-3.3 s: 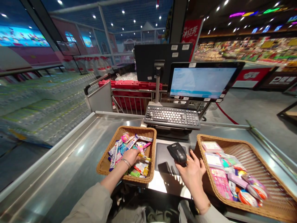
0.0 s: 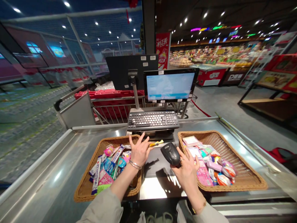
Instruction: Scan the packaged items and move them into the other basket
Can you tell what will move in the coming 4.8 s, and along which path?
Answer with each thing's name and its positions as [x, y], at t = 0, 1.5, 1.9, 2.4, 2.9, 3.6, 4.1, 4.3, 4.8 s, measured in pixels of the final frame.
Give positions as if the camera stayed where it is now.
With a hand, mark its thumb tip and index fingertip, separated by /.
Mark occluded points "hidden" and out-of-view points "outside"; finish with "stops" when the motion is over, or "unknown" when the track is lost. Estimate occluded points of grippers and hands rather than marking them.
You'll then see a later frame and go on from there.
black handheld barcode scanner: [171, 154] [220, 157] [233, 160] [232, 160] [202, 149] [163, 152] [157, 155] stops
yellow candy bar: [156, 144] [192, 146] [202, 158] [207, 182] stops
left hand: [152, 147]/[153, 144] [190, 147]/[191, 145] [201, 157]/[201, 156] [202, 161]/[203, 147] [175, 152]/[177, 140] [128, 159]/[130, 150] [124, 176]/[130, 161] [124, 183]/[132, 166] [125, 183]/[135, 169]
right hand: [175, 163]/[173, 158] [217, 162]/[222, 159] [228, 163]/[233, 162] [227, 163]/[231, 162] [200, 154]/[202, 152] [164, 159]/[165, 155] [158, 162]/[159, 160] [157, 162]/[158, 159] [160, 161]/[160, 156]

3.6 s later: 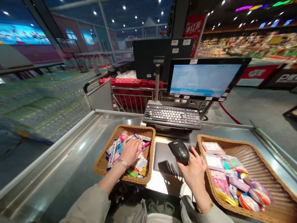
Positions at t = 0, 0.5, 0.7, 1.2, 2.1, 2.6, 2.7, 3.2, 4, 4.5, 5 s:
black handheld barcode scanner: [179, 151] [172, 152] [171, 152] [173, 151] [179, 156] [177, 159] [176, 160] [175, 163] [176, 163] [185, 161] [203, 164]
white and red chocolate box: [141, 164] [141, 164] [141, 164] [141, 165] [139, 147] [147, 143] [150, 142] [158, 141] [160, 140] [165, 139] [179, 141]
left hand: [141, 149]/[144, 141] [135, 162]/[142, 151] [134, 168]/[143, 156] [135, 169]/[145, 158] [131, 152]/[139, 140] [140, 148]/[146, 134] [144, 148]/[149, 134] [152, 147]/[158, 133] [154, 146]/[160, 131] [159, 145]/[166, 131] [171, 145]/[180, 132]
right hand: [180, 159]/[181, 155] [172, 160]/[173, 158] [171, 160]/[172, 157] [174, 159]/[174, 155] [180, 166]/[179, 160] [179, 170]/[177, 163] [179, 171]/[177, 165] [179, 174]/[177, 167] [180, 174]/[178, 168] [189, 173]/[186, 165] [204, 174]/[204, 169]

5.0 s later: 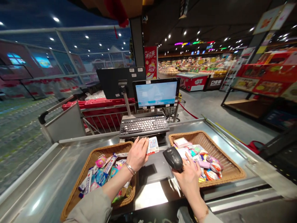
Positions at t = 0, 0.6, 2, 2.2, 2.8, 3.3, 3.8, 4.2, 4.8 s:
black handheld barcode scanner: [173, 159] [189, 157] [224, 162] [225, 162] [204, 153] [173, 152] [153, 157] [152, 157] [151, 152]
white and red chocolate box: [152, 146] [164, 145] [194, 156] [199, 156] [201, 159] [203, 162] stops
left hand: [147, 153]/[150, 138] [158, 150]/[164, 137] [189, 158]/[196, 149] [194, 160]/[199, 148] [173, 153]/[175, 141] [136, 161]/[136, 150] [114, 174]/[115, 161] [112, 170]/[115, 159] [111, 169]/[110, 168]
right hand: [176, 167]/[175, 162] [188, 163]/[191, 161] [219, 165]/[222, 165] [220, 164]/[222, 165] [200, 157]/[204, 156] [172, 158]/[174, 156] [153, 163]/[155, 161] [150, 163]/[154, 160] [150, 158]/[153, 156]

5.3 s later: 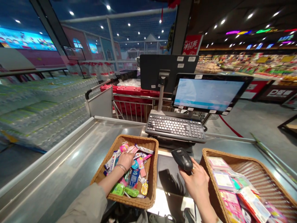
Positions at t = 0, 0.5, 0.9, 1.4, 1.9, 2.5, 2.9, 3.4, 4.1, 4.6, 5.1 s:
black handheld barcode scanner: [182, 160] [183, 161] [180, 161] [181, 161] [182, 162] [181, 163] [182, 163] [184, 166] [169, 174] [165, 175] [163, 175]
white and blue candy stick: hidden hidden hidden [142, 162] [142, 162] [141, 159] [141, 153] [155, 156] [152, 157] stops
left hand: [134, 160]/[135, 157] [138, 159]/[139, 156] [143, 159]/[141, 156] [141, 150]/[141, 151] [137, 168]/[137, 155] [136, 161]/[138, 157] [134, 154]/[137, 149] [148, 158]/[150, 152] [144, 159]/[146, 151] [143, 160]/[146, 152] [145, 161]/[149, 154]
right hand: [181, 167]/[183, 165] [182, 168]/[184, 165] [179, 167]/[181, 165] [180, 167]/[181, 164] [181, 168]/[182, 166] [181, 170]/[182, 167] [182, 172]/[183, 167] [184, 175]/[184, 170] [175, 185]/[171, 179] [170, 185]/[166, 180] [168, 185]/[164, 181]

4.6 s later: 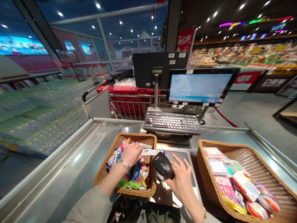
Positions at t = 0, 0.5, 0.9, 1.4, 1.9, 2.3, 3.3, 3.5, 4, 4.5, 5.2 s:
black handheld barcode scanner: [163, 165] [161, 165] [162, 166] [164, 164] [172, 164] [183, 165] [266, 202] [293, 215] outside [231, 176] [183, 169]
white and blue candy stick: [151, 152] [152, 153] [152, 153] [152, 153] [154, 152] [161, 152] [205, 163] [218, 167] [243, 200] stops
left hand: [143, 154]/[144, 147] [144, 155]/[147, 149] [144, 155]/[147, 150] [144, 154]/[148, 149] [146, 153]/[146, 154] [152, 151]/[153, 154] [199, 160]/[199, 163] [215, 165]/[214, 166] [230, 174]/[234, 152] [185, 171]/[185, 151] [138, 173]/[137, 158]
right hand: [167, 174]/[163, 170] [166, 174]/[162, 171] [166, 175]/[162, 171] [168, 174]/[164, 169] [176, 174]/[173, 170] [188, 177]/[185, 169] unknown

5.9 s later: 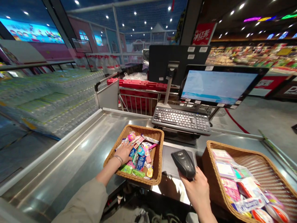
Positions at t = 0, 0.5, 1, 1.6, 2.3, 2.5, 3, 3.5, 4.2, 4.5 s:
black handheld barcode scanner: [184, 164] [184, 162] [183, 161] [183, 160] [188, 161] [191, 161] [196, 164] [193, 165] [189, 166] [190, 166]
small blue candy pack: hidden hidden hidden hidden [143, 146] [153, 145] [165, 150] [165, 149] [173, 145] [174, 144]
left hand: [131, 158]/[135, 147] [134, 152]/[138, 149] [134, 154]/[140, 150] [137, 154]/[134, 150] [142, 150]/[143, 143] [150, 150]/[153, 142] [156, 154]/[163, 149] [157, 151]/[162, 146] [164, 147]/[170, 142] [164, 146]/[171, 142]
right hand: [180, 170]/[183, 172] [181, 168]/[184, 169] [181, 168]/[184, 169] [180, 166]/[183, 168] [185, 167]/[187, 168] [189, 168]/[190, 168] [194, 170]/[196, 170] [193, 173]/[194, 168] [192, 177]/[192, 171] [193, 177]/[193, 171]

